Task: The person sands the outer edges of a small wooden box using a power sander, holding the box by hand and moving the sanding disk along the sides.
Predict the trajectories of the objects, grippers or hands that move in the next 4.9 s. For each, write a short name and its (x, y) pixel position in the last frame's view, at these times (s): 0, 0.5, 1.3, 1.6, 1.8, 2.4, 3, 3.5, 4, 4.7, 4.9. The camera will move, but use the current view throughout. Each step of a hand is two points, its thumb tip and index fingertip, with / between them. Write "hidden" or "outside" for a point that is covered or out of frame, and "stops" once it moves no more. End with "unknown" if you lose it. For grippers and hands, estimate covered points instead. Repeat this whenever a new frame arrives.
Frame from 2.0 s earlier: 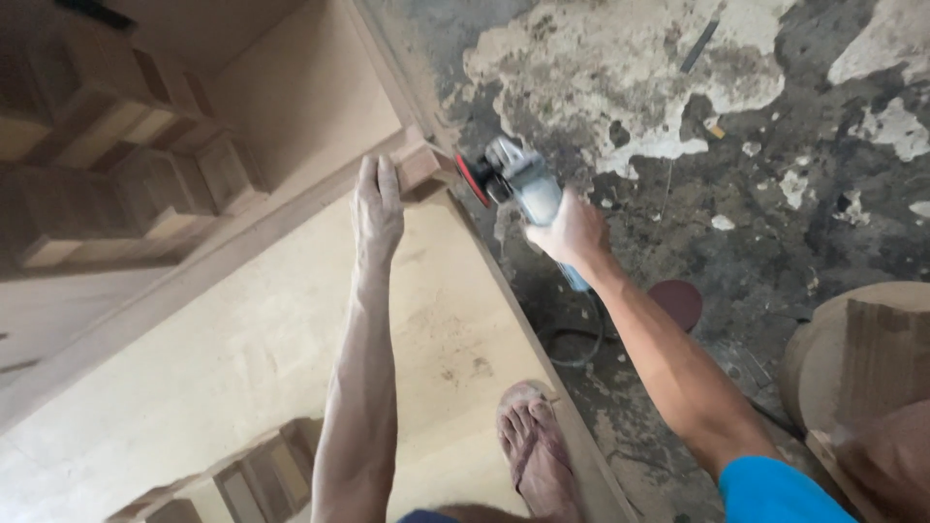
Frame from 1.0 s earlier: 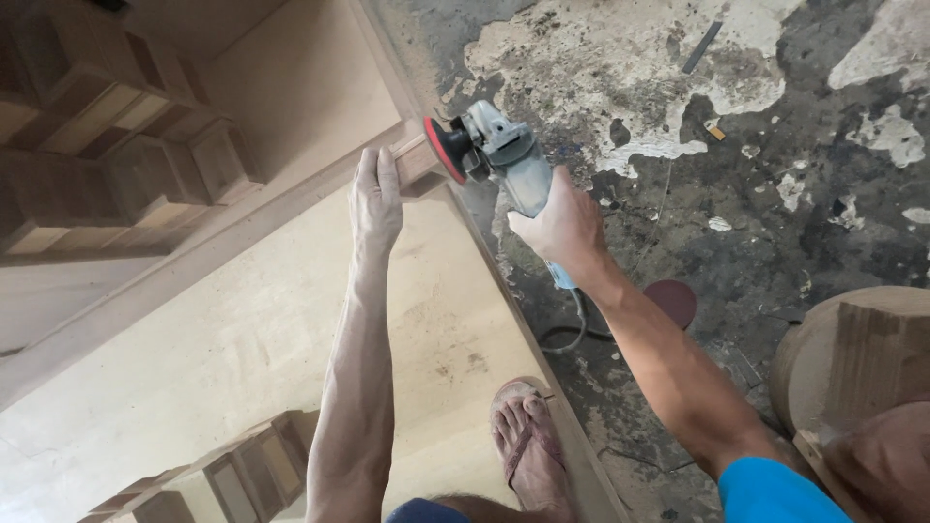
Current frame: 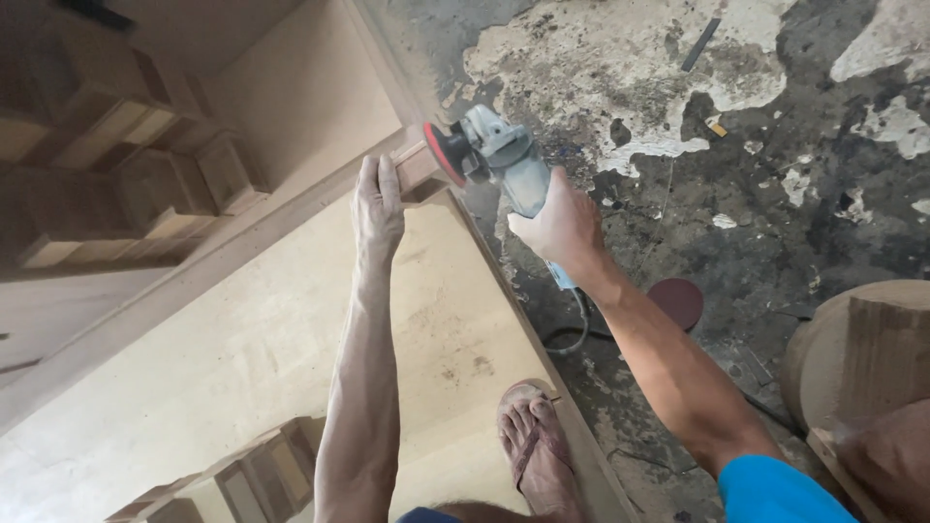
small wooden box: (414, 170) (419, 169) (412, 190) (416, 182) (416, 181) (412, 180) (415, 180) (419, 181) stops
blue power sander with red disk: (522, 176) (536, 198) (623, 236) (592, 209) (577, 194) (532, 189) (531, 190) (555, 202) (531, 181) (612, 240) (639, 246)
left hand: (383, 160)/(391, 177) (378, 157)/(386, 174) (405, 222)/(376, 193) (421, 219)/(398, 183) (411, 216)/(396, 190) (408, 213)/(393, 189) (408, 213)/(391, 191) (409, 213)/(391, 191) (409, 214)/(391, 192) (453, 203)/(413, 133) (434, 190)/(410, 156)
right hand: (511, 221)/(545, 192) (531, 233)/(561, 210) (600, 267)/(635, 245) (570, 252)/(603, 220) (563, 240)/(590, 204) (523, 235)/(552, 199) (528, 230)/(555, 199) (547, 240)/(575, 208) (522, 227)/(550, 194) (596, 272)/(623, 242) (618, 275)/(647, 251)

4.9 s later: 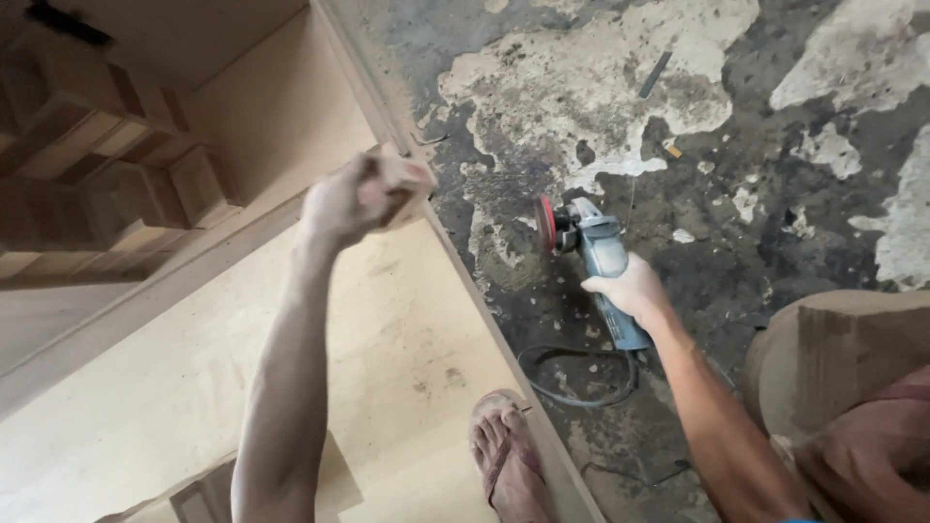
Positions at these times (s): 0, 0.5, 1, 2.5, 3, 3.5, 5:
blue power sander with red disk: (603, 257) (551, 210) (496, 186) (493, 191) (524, 216) (505, 198) (516, 211)
left hand: (404, 201)/(381, 168) (380, 210)/(358, 188) (384, 208)/(363, 185) (384, 213)/(365, 189) (381, 209)/(365, 181) (382, 212)/(366, 187) (373, 223)/(365, 190)
right hand: (583, 285)/(612, 263) (528, 259)/(557, 220) (488, 234)/(518, 194) (485, 238)/(516, 198) (518, 254)/(542, 217) (495, 240)/(525, 207) (505, 244)/(533, 219)

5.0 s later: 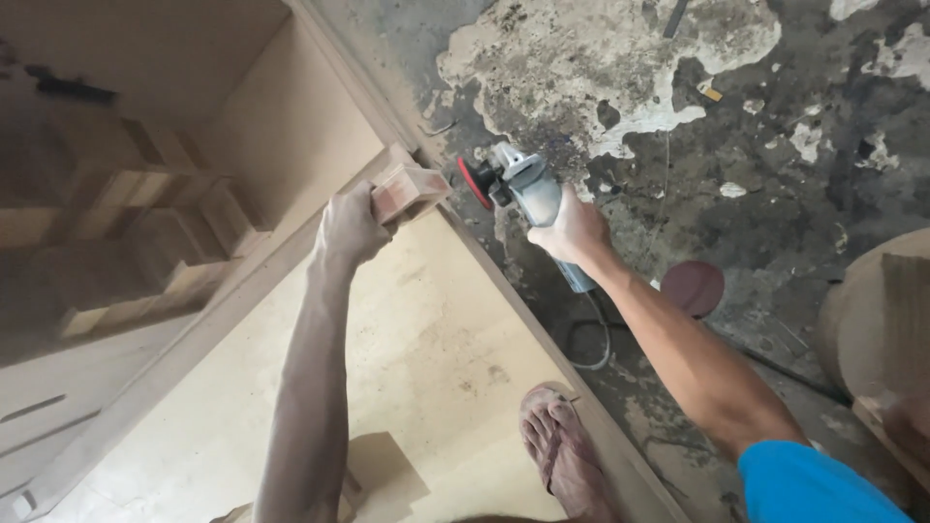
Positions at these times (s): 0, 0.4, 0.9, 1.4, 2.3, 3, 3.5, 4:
small wooden box: (403, 190) (400, 192) (397, 191) (397, 193) (390, 233) (407, 194) stops
blue power sander with red disk: (536, 198) (519, 195) (508, 188) (501, 183) (633, 237) (525, 195) (516, 192) (513, 187)
left hand: (392, 235)/(378, 202) (396, 230)/(379, 203) (396, 232)/(380, 202) (394, 232)/(380, 203) (396, 262)/(373, 238) (405, 228)/(392, 203) stops
right hand: (530, 236)/(557, 203) (517, 235)/(546, 199) (510, 232)/(539, 185) (499, 230)/(527, 186) (601, 270)/(638, 240) (521, 240)/(546, 196) (519, 237)/(543, 196) (517, 234)/(540, 190)

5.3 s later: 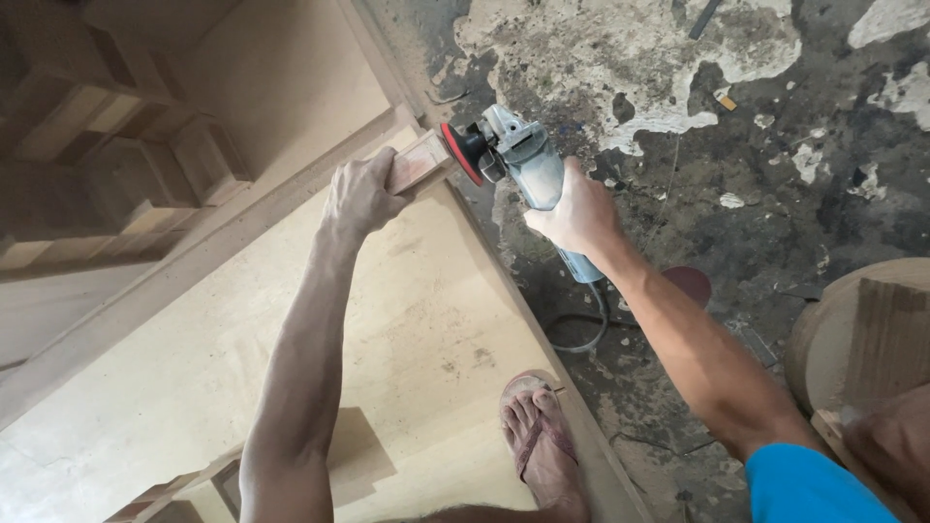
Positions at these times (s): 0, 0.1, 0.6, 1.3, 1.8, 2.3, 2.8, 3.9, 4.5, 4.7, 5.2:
small wooden box: (411, 161) (411, 160) (411, 160) (411, 162) (411, 162) (408, 161) (409, 157) (409, 160) (408, 160) (407, 169) (422, 272)
blue power sander with red disk: (533, 171) (535, 172) (533, 167) (532, 168) (532, 170) (524, 159) (530, 160) (542, 168) (534, 166) (570, 204) (644, 251)
left hand: (410, 195)/(392, 167) (409, 196)/(391, 169) (401, 196)/(391, 170) (406, 197)/(391, 170) (401, 199)/(390, 170) (401, 200)/(391, 171) (406, 198)/(389, 173) (408, 195)/(386, 170) (402, 197)/(387, 171) (392, 201)/(379, 170) (386, 280)/(395, 254)
right hand: (531, 219)/(558, 182) (532, 220)/(559, 180) (525, 215)/(554, 176) (526, 216)/(556, 178) (523, 212)/(555, 177) (520, 206)/(551, 169) (520, 209)/(551, 173) (536, 215)/(565, 179) (526, 213)/(558, 179) (552, 237)/(579, 197) (637, 255)/(623, 268)

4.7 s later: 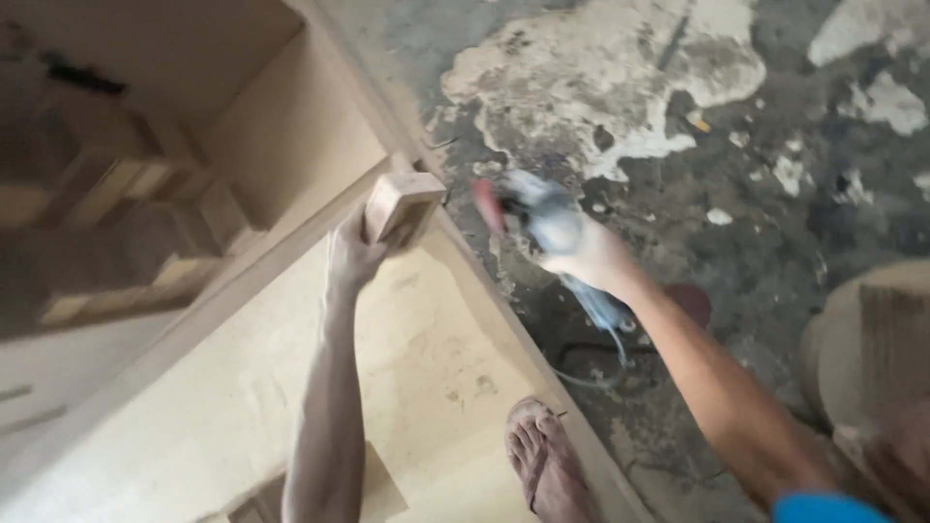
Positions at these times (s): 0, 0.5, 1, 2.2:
small wooden box: (403, 211) (420, 304) (398, 361) (304, 455)
blue power sander with red disk: (554, 232) (640, 273) (637, 284) (626, 288)
left hand: (390, 240)/(377, 214) (386, 313)/(395, 289) (367, 392)/(381, 365) (347, 422)/(331, 434)
right hand: (538, 265)/(564, 226) (633, 278)/(622, 291) (631, 288)/(619, 309) (621, 290)/(608, 300)

